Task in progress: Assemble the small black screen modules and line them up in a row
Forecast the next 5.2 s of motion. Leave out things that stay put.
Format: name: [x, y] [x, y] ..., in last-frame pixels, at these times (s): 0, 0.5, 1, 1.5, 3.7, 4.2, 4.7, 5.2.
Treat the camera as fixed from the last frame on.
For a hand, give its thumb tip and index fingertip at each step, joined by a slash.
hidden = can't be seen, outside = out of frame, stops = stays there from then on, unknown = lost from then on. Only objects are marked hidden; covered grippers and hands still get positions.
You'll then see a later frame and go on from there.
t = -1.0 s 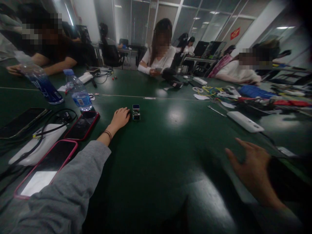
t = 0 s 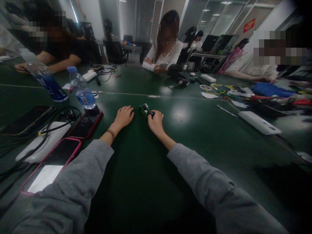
green circuit board with small screen: [146, 110] [144, 108] [145, 109] [152, 109] hidden hidden [251, 159] [149, 112]
black plastic module case: hidden hidden hidden hidden hidden hidden [251, 165] [150, 115]
right hand: [150, 115]/[149, 112] [148, 110]/[151, 106] [153, 112]/[153, 108] [158, 112]/[156, 112] unknown

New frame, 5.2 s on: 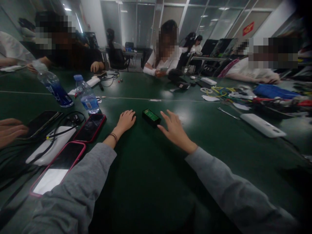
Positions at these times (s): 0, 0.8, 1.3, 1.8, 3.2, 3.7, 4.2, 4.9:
green circuit board with small screen: hidden hidden [189, 124] [159, 115] stops
black plastic module case: hidden hidden [188, 129] [158, 118] stops
smartphone in dark red case: [91, 129] [91, 129] [91, 129] [91, 129] [92, 126] [95, 124] [93, 120] [94, 120]
left hand: [135, 116]/[136, 112] [135, 116]/[135, 112] [134, 116]/[135, 113] [139, 120]/[143, 115] [101, 126]/[89, 117] [101, 126]/[88, 119] [101, 122]/[86, 112] [102, 123]/[86, 112]

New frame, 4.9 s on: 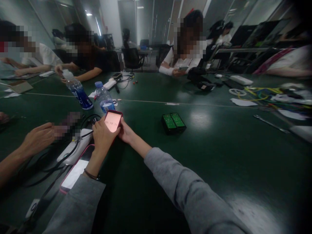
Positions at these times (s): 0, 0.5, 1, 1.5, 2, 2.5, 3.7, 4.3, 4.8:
green circuit board with small screen: [169, 122] [169, 122] [169, 122] [169, 121] [163, 120] [162, 122] [162, 124] [162, 123] [161, 121]
black plastic module case: [169, 125] [169, 125] [169, 125] [169, 125] [163, 124] [162, 125] stops
green circuit board with small screen: [177, 120] [177, 120] [177, 120] [178, 120] [172, 120] [171, 121] stops
black plastic module case: [178, 124] [178, 124] [178, 124] [178, 124] [172, 124] [171, 125] stops
smartphone in dark red case: [111, 125] [112, 128] [108, 131] stops
left hand: [118, 128]/[105, 117] [118, 131]/[107, 123] [124, 125]/[115, 117] [169, 124]/[164, 117] [161, 119]/[159, 112] [160, 120]/[158, 112] [167, 117]/[168, 113] [167, 115]/[169, 114] [162, 108]/[165, 113]
right hand: [120, 118]/[113, 119] [126, 119]/[124, 120] [159, 139]/[156, 129] [179, 125]/[187, 117] [172, 121]/[174, 117] [174, 121]/[174, 118] [172, 122]/[172, 116] [167, 124]/[171, 115] [160, 133]/[174, 114]

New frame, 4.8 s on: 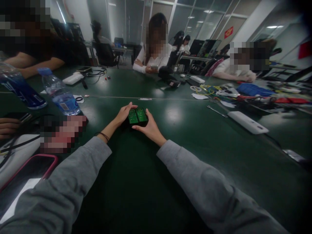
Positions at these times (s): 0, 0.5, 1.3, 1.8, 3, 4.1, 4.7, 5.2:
green circuit board with small screen: [141, 115] [141, 116] [155, 110] [156, 110] hidden [152, 113] stops
black plastic module case: [142, 120] [140, 120] [154, 114] [155, 113] [151, 114] [166, 113] [167, 115] [167, 115]
left hand: [133, 101]/[137, 107] [126, 107]/[129, 106] [130, 113]/[129, 105] [129, 113]/[129, 106] [129, 113]/[129, 106] [130, 112]/[129, 106] [123, 106]/[127, 105] unknown
right hand: [131, 128]/[145, 108] [132, 127]/[144, 113] [153, 120]/[159, 110] [154, 118]/[158, 108] [146, 122]/[149, 110] [165, 114]/[169, 106] [128, 124]/[129, 114] [139, 114]/[139, 111]

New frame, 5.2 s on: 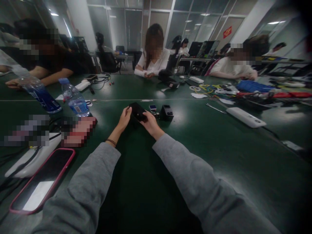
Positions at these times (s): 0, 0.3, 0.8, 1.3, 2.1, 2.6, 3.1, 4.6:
black plastic module case: [137, 112] [136, 113] [135, 114] [135, 115] [140, 114] [143, 105] [132, 115] [133, 114]
right hand: [142, 113]/[142, 110] [143, 112]/[143, 113] [140, 111]/[140, 112] [133, 124]/[137, 109] [140, 120]/[143, 110] [139, 116]/[140, 105] [133, 122]/[133, 113] [145, 116]/[142, 112]

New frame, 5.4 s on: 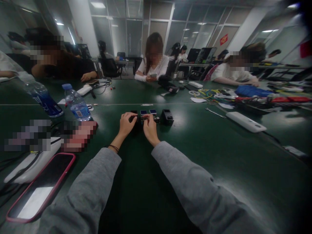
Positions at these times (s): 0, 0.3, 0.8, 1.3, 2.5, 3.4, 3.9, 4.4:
left hand: [135, 116]/[137, 115] [136, 116]/[136, 113] [142, 126]/[142, 115] [140, 126]/[140, 113] [139, 127]/[133, 111] [131, 125]/[127, 114] [142, 127]/[141, 114] [138, 125]/[138, 115]
right hand: [146, 119]/[143, 116] [154, 118]/[150, 113] [153, 122]/[152, 116] [152, 122]/[151, 117] [164, 119]/[164, 113] [164, 119]/[168, 112] [149, 122]/[149, 113] [146, 125]/[141, 120]

